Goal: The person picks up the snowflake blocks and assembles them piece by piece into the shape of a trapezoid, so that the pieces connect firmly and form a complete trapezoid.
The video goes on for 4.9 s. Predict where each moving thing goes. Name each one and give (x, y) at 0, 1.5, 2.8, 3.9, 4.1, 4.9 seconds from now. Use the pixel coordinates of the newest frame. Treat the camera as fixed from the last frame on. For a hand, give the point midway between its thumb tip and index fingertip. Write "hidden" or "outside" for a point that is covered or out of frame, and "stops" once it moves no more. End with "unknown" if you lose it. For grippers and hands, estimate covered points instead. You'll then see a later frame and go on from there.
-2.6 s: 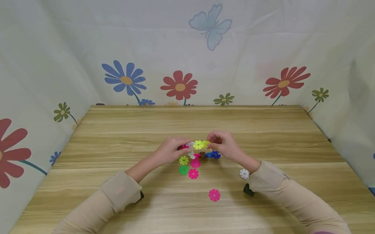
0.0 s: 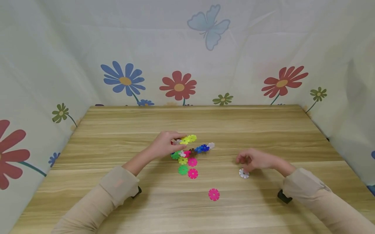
yellow snowflake block: (192, 138) (195, 140) (198, 145) (200, 146) (200, 146) (194, 140)
white snowflake block: (244, 173) (232, 153) (206, 143) (207, 144) (207, 144) (200, 137)
left hand: (184, 141) (186, 144) (189, 147) (191, 147) (191, 148) (192, 140)
right hand: (235, 167) (227, 151) (203, 140) (203, 141) (203, 141) (198, 131)

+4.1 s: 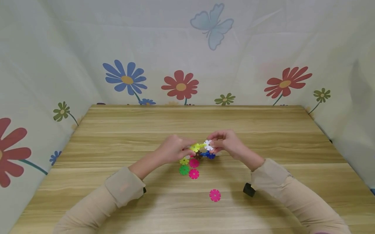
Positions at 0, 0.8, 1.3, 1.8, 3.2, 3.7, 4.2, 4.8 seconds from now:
multicolored snowflake block chain: (196, 151) (192, 148) (183, 144) (178, 142) (175, 141) (178, 143) (185, 149) (186, 153)
yellow snowflake block: (202, 146) (196, 140) (185, 133) (179, 131) (175, 132) (178, 133) (188, 139) (190, 142)
white snowflake block: (209, 145) (202, 137) (191, 130) (186, 128) (181, 128) (185, 130) (194, 136) (196, 141)
pink snowflake block: (194, 163) (194, 163) (194, 163) (194, 163) (194, 162) (200, 158) (208, 142) (206, 139)
left hand: (193, 149) (194, 140) (184, 135) (178, 132) (174, 133) (177, 134) (186, 140) (187, 143)
right hand: (205, 141) (199, 131) (199, 137) (194, 150) (189, 162) (197, 157) (205, 140) (203, 138)

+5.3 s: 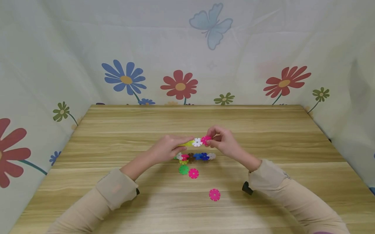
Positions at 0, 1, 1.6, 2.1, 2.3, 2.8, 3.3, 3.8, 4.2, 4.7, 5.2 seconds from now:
multicolored snowflake block chain: (187, 153) (189, 156) (188, 157) (186, 159) (187, 159) (186, 159) (185, 151) (177, 146) (176, 146) (176, 146) (181, 146)
yellow snowflake block: (191, 143) (192, 146) (189, 144) (188, 145) (188, 144) (188, 146) (182, 140) (174, 135) (173, 135) (172, 135) (176, 137)
white snowflake block: (197, 142) (197, 145) (196, 144) (195, 145) (195, 143) (195, 146) (189, 139) (180, 132) (179, 132) (178, 132) (183, 136)
pink snowflake block: (206, 140) (206, 142) (204, 142) (203, 142) (203, 141) (202, 144) (196, 136) (186, 129) (185, 128) (183, 128) (188, 132)
pink snowflake block: (214, 194) (214, 194) (214, 194) (214, 194) (214, 194) (214, 194) (214, 194) (214, 194) (214, 194) (215, 194) (216, 183)
left hand: (188, 143) (190, 146) (191, 143) (194, 145) (194, 144) (194, 147) (189, 138) (181, 131) unknown
right hand: (203, 139) (203, 141) (201, 141) (199, 140) (199, 140) (198, 144) (199, 140) (206, 176) (209, 193) (211, 192) (212, 180)

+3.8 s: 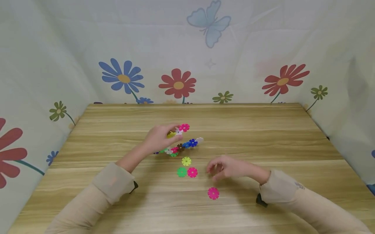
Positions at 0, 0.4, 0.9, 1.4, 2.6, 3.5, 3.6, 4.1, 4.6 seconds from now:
multicolored snowflake block chain: (175, 146) (175, 145) (174, 145) (180, 145) (188, 150) (193, 151) (194, 151) (193, 154) (195, 149)
pink snowflake block: (185, 128) (183, 128) (182, 127) (187, 131) (199, 141) (203, 144) (203, 143) (203, 146) (202, 141)
pink snowflake block: (213, 193) (213, 193) (214, 193) (215, 182) (211, 140) (212, 144) (212, 144) (210, 146) (208, 141)
right hand: (205, 175) (207, 192) (209, 191) (211, 179) (207, 137) (207, 140) (207, 140) (206, 142) (203, 136)

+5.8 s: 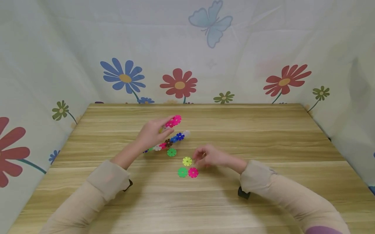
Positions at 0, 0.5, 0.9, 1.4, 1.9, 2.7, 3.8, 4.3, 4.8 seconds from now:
multicolored snowflake block chain: (168, 140) (171, 144) (175, 149) (175, 150) (174, 150) (172, 151) (179, 146) stops
pink snowflake block: (171, 124) (174, 127) (180, 131) (178, 131) (177, 132) (176, 134) (180, 139) stops
pink snowflake block: (176, 120) (180, 123) (186, 126) (185, 127) (182, 128) (182, 130) (188, 139) (189, 140) (189, 141)
green snowflake block: (183, 172) (183, 172) (183, 172) (183, 172) (183, 172) (187, 171) (202, 141) (200, 138) (198, 140)
left hand: (173, 123) (176, 126) (181, 130) (180, 130) (178, 131) (177, 133) (181, 141) stops
right hand: (191, 161) (190, 169) (189, 173) (184, 173) (178, 171) (184, 169) (199, 139) stops

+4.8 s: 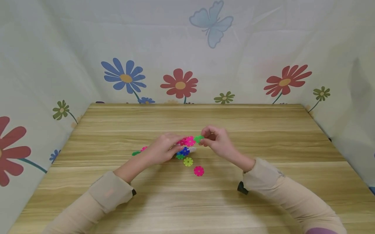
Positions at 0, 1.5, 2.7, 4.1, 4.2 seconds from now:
multicolored snowflake block chain: (180, 148) (178, 154) (170, 151) (175, 153) (175, 153)
pink snowflake block: (182, 142) (182, 144) (183, 151) (194, 149) (194, 148)
pink snowflake block: (190, 141) (189, 143) (189, 152) (200, 149) (200, 149)
green snowflake block: (199, 140) (197, 141) (197, 150) hidden hidden
left hand: (182, 143) (187, 144) (189, 154) (157, 142) (158, 143)
right hand: (197, 139) (194, 141) (188, 152) (195, 144) (195, 144)

